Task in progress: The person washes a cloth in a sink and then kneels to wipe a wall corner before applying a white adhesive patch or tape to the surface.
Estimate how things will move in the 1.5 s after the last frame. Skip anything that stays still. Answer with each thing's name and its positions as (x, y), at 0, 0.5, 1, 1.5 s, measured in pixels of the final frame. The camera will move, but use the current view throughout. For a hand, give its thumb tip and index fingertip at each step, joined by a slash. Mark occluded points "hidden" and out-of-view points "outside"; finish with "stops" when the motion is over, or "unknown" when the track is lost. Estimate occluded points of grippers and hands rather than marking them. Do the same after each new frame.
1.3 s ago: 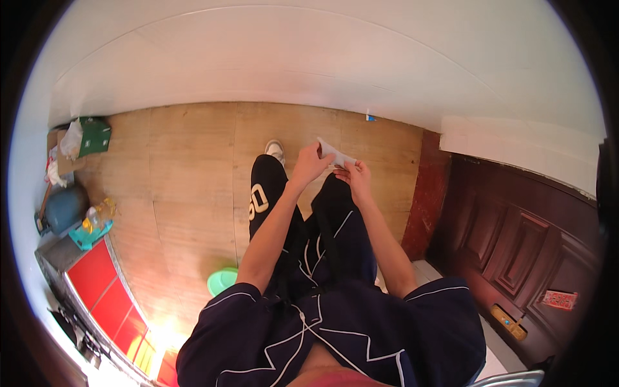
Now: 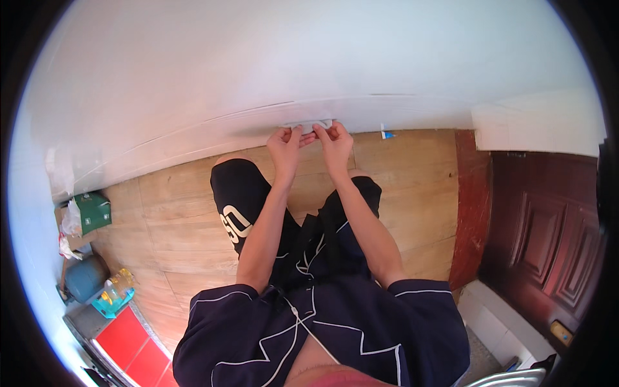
small light gray cloth: (310, 126) (355, 120) (359, 117) (351, 122)
left hand: (302, 126)/(305, 132) (338, 120)/(340, 126) (347, 121)/(348, 129) (337, 122)/(340, 131)
right hand: (321, 128)/(326, 129) (357, 120)/(367, 115) (369, 125)/(373, 124) (362, 121)/(368, 122)

